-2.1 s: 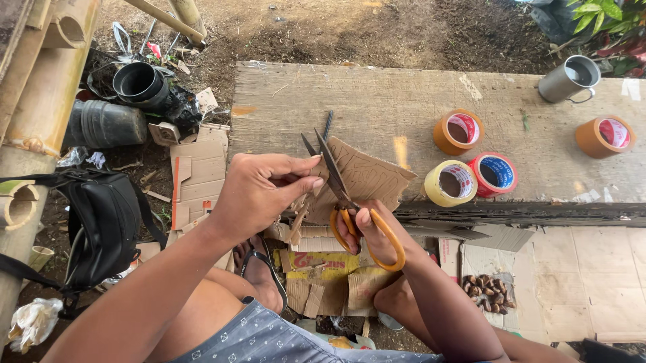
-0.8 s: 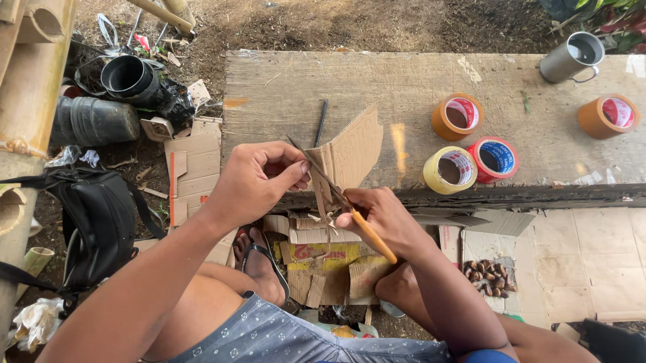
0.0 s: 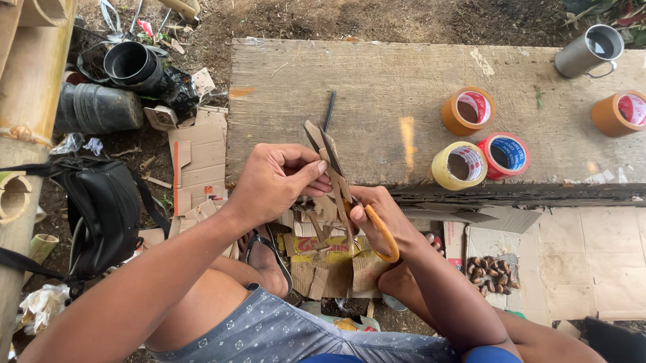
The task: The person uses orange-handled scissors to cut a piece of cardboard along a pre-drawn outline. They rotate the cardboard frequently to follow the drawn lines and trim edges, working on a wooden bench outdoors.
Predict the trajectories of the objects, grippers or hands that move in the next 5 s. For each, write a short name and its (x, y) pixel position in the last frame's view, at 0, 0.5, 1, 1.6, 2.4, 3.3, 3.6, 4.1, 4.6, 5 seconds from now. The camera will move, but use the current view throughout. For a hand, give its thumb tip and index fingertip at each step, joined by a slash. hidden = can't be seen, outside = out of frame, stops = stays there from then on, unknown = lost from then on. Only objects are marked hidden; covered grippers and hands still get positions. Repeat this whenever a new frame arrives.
orange-handled scissors: (350, 199) (350, 203) (328, 235) (341, 215) (358, 179) (349, 185) (352, 185) (341, 193) (335, 200) (346, 191)
cardboard piece with drawn outline: (329, 169) (330, 172) (323, 181) (338, 119) (271, 63) (289, 78) (288, 79) (306, 80) (361, 123) (403, 110)
left hand: (322, 166)/(330, 170) (316, 172)/(322, 175) (293, 178)/(298, 163) (284, 147)/(293, 128) (270, 119)/(267, 105) (338, 155)/(335, 146) (340, 156)/(338, 151) (314, 165)/(312, 145) (293, 144)/(267, 118) (316, 150)/(287, 130)
right hand: (352, 212)/(337, 208) (347, 235)/(362, 216) (325, 273)/(351, 228) (338, 235)/(365, 212) (380, 195)/(357, 207) (383, 201)/(331, 210) (382, 203)/(334, 211) (363, 213)/(340, 220) (346, 225)/(335, 225) (348, 219)/(340, 205)

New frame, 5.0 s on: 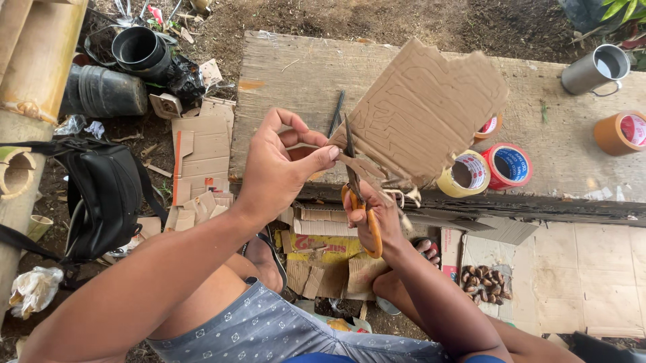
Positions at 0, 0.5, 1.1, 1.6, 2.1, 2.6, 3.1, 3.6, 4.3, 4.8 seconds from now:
orange-handled scissors: (356, 191) (351, 192) (355, 234) (361, 202) (352, 195) (338, 200) (347, 190) (350, 190) (351, 202) (350, 203)
cardboard piece with drawn outline: (422, 113) (396, 124) (310, 60) (340, 139) (341, 98) (348, 99) (368, 96) (389, 102) (387, 151) (358, 152)
left hand: (332, 148)/(303, 125) (313, 153)/(278, 126) (244, 86)/(205, 68) (287, 126)/(256, 105) (295, 130)/(257, 113) (285, 120)/(288, 112) (296, 123)/(292, 114) (306, 115)/(282, 101) (315, 160)/(287, 140) (292, 150)/(275, 135)
right hand: (357, 219)/(348, 204) (353, 226)/(356, 215) (363, 241)/(384, 261) (388, 215)/(372, 233) (346, 210)/(355, 221) (330, 226)/(363, 221) (335, 206)/(368, 212) (342, 204)/(352, 214) (348, 209)/(357, 222) (344, 210)/(356, 228)

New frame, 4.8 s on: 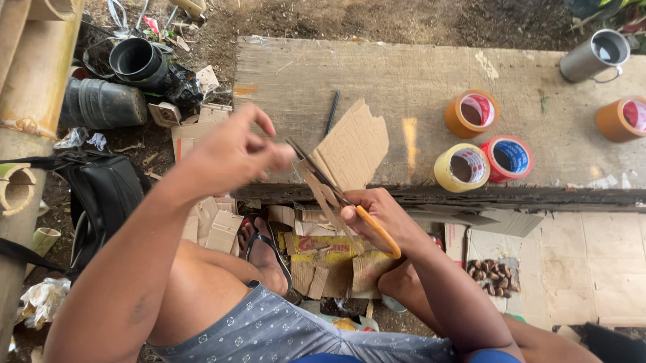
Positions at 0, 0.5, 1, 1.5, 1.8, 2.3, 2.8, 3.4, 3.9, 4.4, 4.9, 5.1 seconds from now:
orange-handled scissors: (344, 201) (325, 223) (336, 204) (343, 199) (348, 195) (353, 200) (363, 198) (374, 176) (384, 171) (385, 173) (375, 179) (371, 181)
cardboard piece with drawn outline: (350, 149) (339, 163) (326, 90) (307, 64) (305, 68) (326, 87) (330, 79) (288, 72) (299, 104) (301, 91) (298, 67) (310, 60)
left hand: (284, 150)/(268, 136) (299, 163)/(298, 161) (277, 133)/(278, 130) (274, 116)/(279, 111) (267, 116)/(272, 112) (290, 140)/(295, 130) (298, 138)/(302, 131) (312, 152)/(317, 137) (337, 169)/(346, 163) (332, 164)/(341, 156) (303, 144)/(309, 139) (294, 132)/(300, 129)
right hand: (338, 208)/(352, 226) (320, 238)/(350, 234) (336, 208)/(352, 231) (349, 210)/(336, 214) (343, 212)/(357, 207) (347, 213)/(363, 220) (351, 213)/(370, 208) (388, 193)/(366, 203) (399, 193)/(362, 189) (391, 194)/(370, 195) (380, 199)/(371, 206) (373, 200)/(372, 209)

